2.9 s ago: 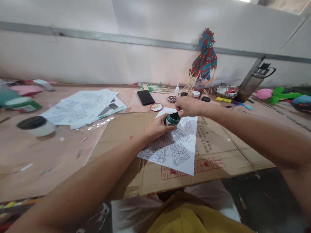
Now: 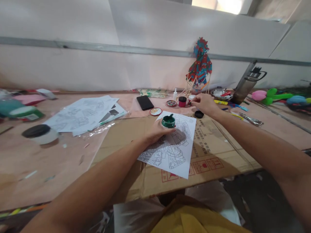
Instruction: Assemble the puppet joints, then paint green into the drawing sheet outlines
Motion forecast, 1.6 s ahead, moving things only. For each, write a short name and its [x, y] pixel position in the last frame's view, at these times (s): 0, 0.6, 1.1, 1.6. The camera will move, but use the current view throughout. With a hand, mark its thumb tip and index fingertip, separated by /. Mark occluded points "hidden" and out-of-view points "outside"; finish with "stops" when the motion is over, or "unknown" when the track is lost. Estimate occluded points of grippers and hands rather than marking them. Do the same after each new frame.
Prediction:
paint-covered jar seal: [190, 102] [174, 117] [173, 115] [169, 112]
right hand: [190, 103]/[189, 105] [175, 117]/[174, 119] [175, 115]/[174, 116] [172, 113]/[171, 114]

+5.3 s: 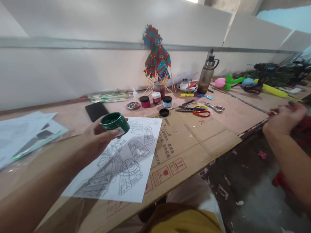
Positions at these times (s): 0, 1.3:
right hand: [276, 110]/[288, 105] [245, 109]/[234, 115]

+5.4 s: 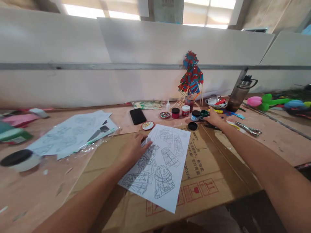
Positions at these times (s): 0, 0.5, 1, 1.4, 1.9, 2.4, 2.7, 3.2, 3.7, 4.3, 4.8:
green paint jar: [205, 115] [211, 110] [207, 123] [203, 128] [200, 130] [200, 130] [197, 130] [187, 124] [180, 119] stops
drawing sheet with puppet outlines: [158, 163] [159, 168] [157, 167] [158, 164] [159, 163] [161, 170] [159, 170] [162, 171] [163, 171] [163, 166] [163, 166]
left hand: [150, 142]/[148, 139] [151, 146]/[151, 140] [151, 149]/[153, 138] [159, 160]/[154, 145] [161, 159]/[156, 144] [161, 164]/[162, 146] [161, 162]/[157, 149] [162, 159]/[157, 147] [162, 160]/[163, 145] [159, 156]/[161, 144] [159, 156]/[163, 146]
right hand: [201, 118]/[206, 106] [207, 112]/[217, 102] [205, 127]/[211, 112] [202, 131]/[209, 115] [199, 133]/[205, 116] [200, 133]/[205, 116] [196, 133]/[202, 117] [186, 127]/[192, 111] [179, 122]/[183, 110] [221, 111]/[217, 111] [210, 106]/[210, 105]

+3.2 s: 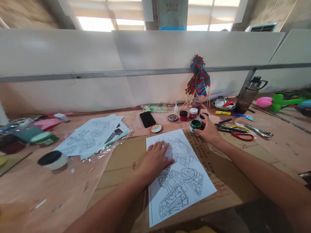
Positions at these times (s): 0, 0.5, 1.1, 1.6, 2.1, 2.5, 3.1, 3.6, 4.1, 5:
green paint jar: [195, 126] [188, 122] stops
thin yellow paintbrush: hidden hidden [203, 99] [203, 99] [202, 99] [209, 95] [211, 95] [208, 97] [207, 98] [210, 99]
left hand: [173, 160]/[168, 148] [173, 161]/[173, 147] [170, 157]/[171, 146] [170, 157]/[173, 147] stops
right hand: [195, 129]/[200, 114] [188, 124]/[191, 112] [230, 113]/[225, 113] [218, 108]/[217, 106] [200, 98]/[200, 99] [217, 89]/[213, 92] [216, 93]/[213, 95] [211, 95]/[208, 97] [211, 96]/[207, 98] [214, 97]/[212, 100]

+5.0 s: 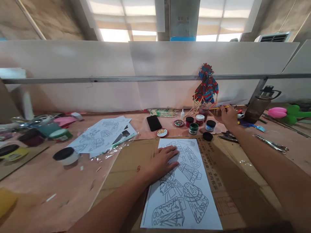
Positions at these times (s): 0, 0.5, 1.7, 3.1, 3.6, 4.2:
thin yellow paintbrush: [219, 107] [218, 107] [221, 108] [226, 110] [228, 120] [226, 125]
left hand: [178, 164]/[180, 153] [177, 164]/[179, 154] [177, 164]/[179, 154] [177, 164]/[179, 154] [176, 159]/[178, 147] [160, 143]/[162, 134]
right hand: [222, 105]/[220, 108] [223, 104]/[220, 108] [223, 107]/[221, 108] [228, 107]/[226, 111] [229, 121]/[230, 122] [226, 124]/[226, 125]

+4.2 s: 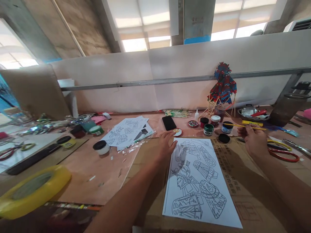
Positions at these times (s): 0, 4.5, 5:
green and yellow paper puppet: hidden [139, 85] [147, 95]
left hand: [175, 141]/[177, 133] [141, 84]/[141, 83] [149, 95]/[148, 94]

